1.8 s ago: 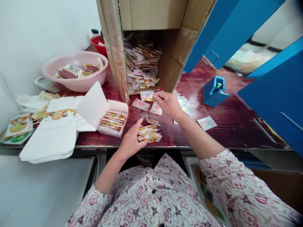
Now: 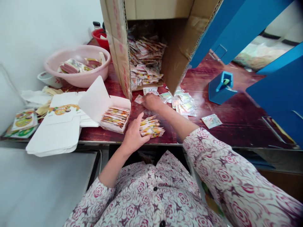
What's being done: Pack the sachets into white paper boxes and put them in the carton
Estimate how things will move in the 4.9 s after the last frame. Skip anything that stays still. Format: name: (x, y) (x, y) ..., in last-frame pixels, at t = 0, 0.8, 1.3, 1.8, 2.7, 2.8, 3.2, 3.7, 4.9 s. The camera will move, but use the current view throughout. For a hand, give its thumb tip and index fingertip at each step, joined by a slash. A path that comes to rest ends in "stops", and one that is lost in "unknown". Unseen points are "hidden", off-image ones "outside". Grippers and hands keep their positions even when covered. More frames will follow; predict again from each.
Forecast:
white printed paper box: (114, 116) (114, 116) (114, 116) (114, 116) (114, 116) (113, 116) (113, 122) (150, 118) (151, 117)
stack of orange and white sachets: (151, 127) (152, 127) (152, 126) (151, 127) (148, 118) (153, 114) (183, 116) (169, 101) (153, 112)
small pink and white sachet: (160, 104) (160, 104) (158, 106) (146, 114) hidden hidden hidden hidden hidden
left hand: (150, 135)/(143, 113) (151, 134)/(143, 111) (151, 135)/(142, 112) (151, 135)/(141, 111) (103, 119)/(69, 103) (101, 115)/(76, 101) (96, 119)/(93, 114) (146, 105)/(144, 103) (143, 111)/(143, 103)
right hand: (143, 102)/(144, 100) (157, 105)/(151, 103) (161, 102)/(153, 101) (143, 115)/(139, 115) (149, 129)/(147, 114) (150, 125)/(149, 112) (186, 117)/(174, 106) (165, 114)/(165, 101) (151, 111)/(150, 111)

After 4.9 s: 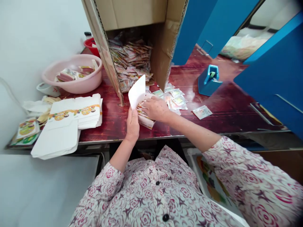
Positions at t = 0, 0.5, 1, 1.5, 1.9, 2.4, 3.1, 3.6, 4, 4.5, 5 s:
white printed paper box: (144, 113) (148, 110) (146, 115) (150, 118) (150, 121) (147, 117) (146, 115) (147, 115) (148, 115) (149, 115) (148, 110)
stack of orange and white sachets: (145, 108) (151, 106) (151, 111) hidden hidden hidden hidden hidden hidden hidden hidden
left hand: (134, 108)/(135, 102) (137, 101)/(137, 100) unknown
right hand: (143, 108)/(143, 108) (155, 95)/(151, 99) (150, 101)/(149, 101) (153, 113)/(150, 112) (166, 126)/(155, 119) (160, 124)/(154, 116) (157, 122)/(151, 115) (164, 115)/(161, 115) (164, 115)/(164, 117) (165, 119)/(163, 117) (165, 113)/(162, 114)

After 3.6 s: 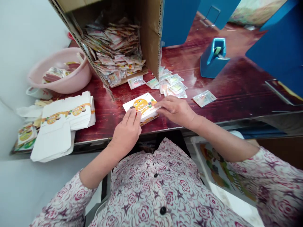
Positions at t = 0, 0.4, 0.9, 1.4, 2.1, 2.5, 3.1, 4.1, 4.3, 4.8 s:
white printed paper box: (142, 109) (142, 109) (142, 109) (142, 101) (142, 100) (143, 99) (144, 100) (143, 99) (144, 100) (150, 104)
left hand: (138, 124)/(142, 111) (136, 122)/(139, 120) (141, 124)/(141, 121) (148, 112)/(150, 111) (148, 110)/(151, 108) (148, 110)/(152, 108) (146, 109)/(149, 107) (147, 110)/(151, 103) (143, 104)/(146, 97) (147, 106)/(138, 97)
right hand: (157, 109)/(153, 108) (157, 109)/(157, 110) (159, 112)/(156, 111) (159, 105)/(156, 107) (221, 54)/(224, 59) (225, 54)/(221, 59) unknown

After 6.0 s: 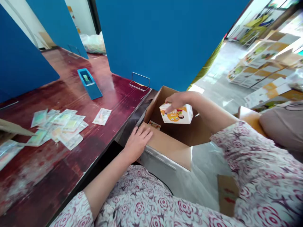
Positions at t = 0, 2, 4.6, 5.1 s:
white printed paper box: (177, 113) (166, 133) hidden hidden
left hand: (145, 140)/(152, 132) (140, 147)/(152, 138) (143, 147)/(149, 140) (22, 221)/(44, 196)
right hand: (164, 112)/(165, 105) (160, 131)/(163, 128) unknown

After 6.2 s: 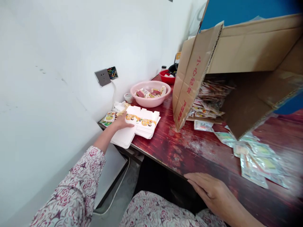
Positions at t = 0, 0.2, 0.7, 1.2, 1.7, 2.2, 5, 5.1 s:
white printed paper box: (135, 123) (135, 122) (153, 150) (194, 182) (190, 160) (229, 196) (232, 164) (231, 164)
left hand: (133, 125)/(126, 111) (127, 120)/(124, 107) (140, 136)/(145, 126) (197, 180)/(191, 149) (176, 148)/(174, 130) unknown
right hand: (192, 179)/(184, 178) (194, 175)/(185, 173) (180, 139)/(176, 134) (214, 147)/(208, 148) (222, 145)/(217, 147) (241, 144)/(231, 142) (281, 167)/(256, 149) (263, 163)/(251, 146)

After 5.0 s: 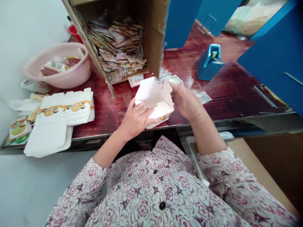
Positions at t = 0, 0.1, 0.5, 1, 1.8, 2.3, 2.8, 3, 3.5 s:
white printed paper box: (154, 102) (154, 102) (154, 109) (153, 110) (139, 99) (111, 118) (95, 107) stops
left hand: (155, 121)/(154, 110) (155, 121)/(154, 110) (154, 121)/(148, 100) (154, 123)/(134, 90) (129, 115)/(112, 97) (91, 132)/(60, 114) (80, 112)/(70, 104) (85, 124)/(52, 117) (131, 121)/(134, 111)
right hand: (172, 87)/(162, 82) (165, 90)/(160, 82) (158, 93)/(152, 93) (154, 106)/(148, 96) (171, 106)/(165, 112) (132, 128)/(131, 134) (131, 83)/(122, 75) (132, 72)/(127, 59) (127, 66)/(125, 60)

